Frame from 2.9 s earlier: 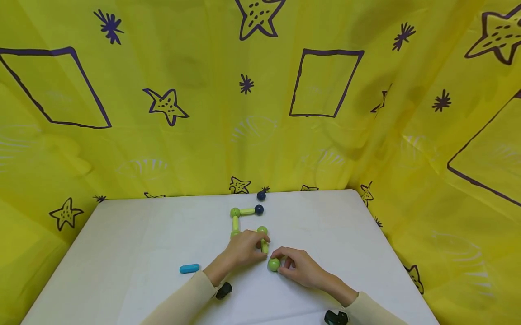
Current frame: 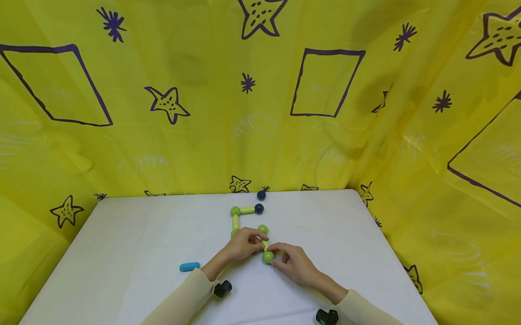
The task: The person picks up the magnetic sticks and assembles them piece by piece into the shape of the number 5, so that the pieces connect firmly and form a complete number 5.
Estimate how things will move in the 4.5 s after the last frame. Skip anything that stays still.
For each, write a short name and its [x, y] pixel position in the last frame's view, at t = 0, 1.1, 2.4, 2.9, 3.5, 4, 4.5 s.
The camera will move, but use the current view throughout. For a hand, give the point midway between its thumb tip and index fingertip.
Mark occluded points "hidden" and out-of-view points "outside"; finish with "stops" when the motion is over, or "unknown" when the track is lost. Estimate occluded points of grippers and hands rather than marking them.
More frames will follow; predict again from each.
light blue magnetic stick: [190, 266] hidden [190, 266] [190, 266] [195, 262] [211, 253] [232, 251]
left hand: [269, 244] [226, 245] [198, 269] [197, 269] [204, 263] [219, 256] [238, 253]

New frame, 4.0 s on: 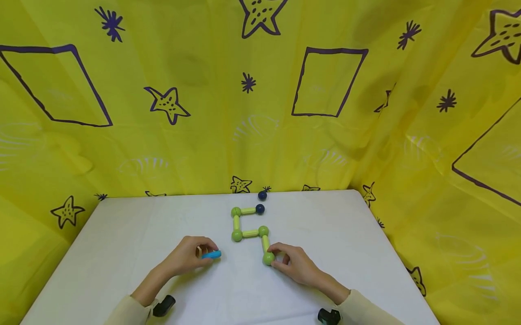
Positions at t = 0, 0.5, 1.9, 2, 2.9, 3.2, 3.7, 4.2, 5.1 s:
light blue magnetic stick: [212, 255] [233, 252] [254, 259] stops
left hand: [219, 258] [239, 254] [260, 262] [260, 262] [257, 239] [256, 222] [260, 203] [268, 195] [267, 196]

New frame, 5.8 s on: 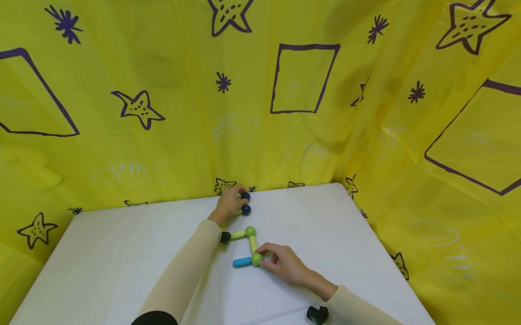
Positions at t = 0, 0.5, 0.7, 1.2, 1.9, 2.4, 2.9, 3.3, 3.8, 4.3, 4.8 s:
green magnetic ball: [257, 259] [256, 259] [257, 259] [256, 259] [255, 259] [256, 259] [256, 259] [255, 259] [255, 259] [254, 258] [251, 248]
light blue magnetic stick: [242, 262] [242, 262] [242, 262] [242, 262] [242, 262] [242, 262] [242, 262] [242, 262] [242, 262] [240, 260] [237, 251]
dark blue magnetic ball: [246, 197] [242, 199] [239, 201] [229, 218] [221, 257] [220, 261] [220, 261] [221, 263] [224, 263] [223, 262] [221, 252]
green magnetic stick-and-ball assembly: [238, 235] [238, 235] [238, 235] [238, 235] [238, 235] [238, 235] [238, 235] [238, 235] [238, 235] [235, 233] [233, 225]
left hand: [251, 196] [247, 199] [244, 202] [234, 220] [226, 258] [226, 262] [226, 263] [228, 264] [232, 265] [230, 263] [227, 252]
right hand: [261, 260] [260, 260] [260, 260] [259, 261] [259, 260] [259, 260] [259, 260] [259, 260] [259, 260] [258, 259] [255, 249]

